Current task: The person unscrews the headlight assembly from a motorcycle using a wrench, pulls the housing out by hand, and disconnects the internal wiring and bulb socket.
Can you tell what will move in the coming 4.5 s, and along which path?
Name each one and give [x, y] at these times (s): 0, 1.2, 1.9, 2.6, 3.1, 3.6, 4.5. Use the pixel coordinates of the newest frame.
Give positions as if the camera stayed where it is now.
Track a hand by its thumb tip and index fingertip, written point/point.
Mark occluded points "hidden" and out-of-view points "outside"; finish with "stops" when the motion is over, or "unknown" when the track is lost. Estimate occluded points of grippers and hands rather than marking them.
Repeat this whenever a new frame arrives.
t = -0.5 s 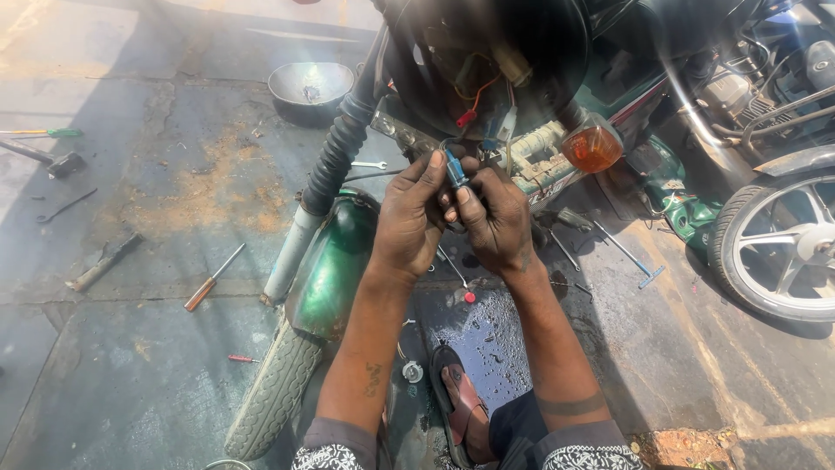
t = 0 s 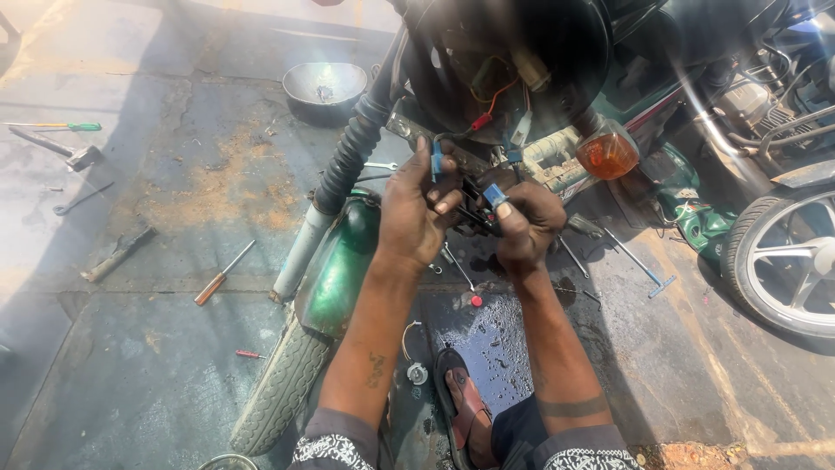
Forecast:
blue wiring connector half: [437, 162] [446, 158] [450, 168] [473, 180] [470, 169] [470, 169] hidden
blue wiring connector half: [494, 197] [524, 212] [525, 221] [505, 225] hidden hidden hidden
left hand: [420, 145]/[448, 149] [453, 170]/[444, 137] [453, 181]/[443, 158] [464, 193]/[467, 161] [381, 202]/[389, 183] [414, 419]/[372, 347] outside
right hand: [502, 207]/[496, 211] [528, 221]/[528, 203] [523, 232]/[539, 217] [513, 241]/[520, 225] [582, 292]/[566, 264] outside/[383, 359] [500, 305]/[494, 293]

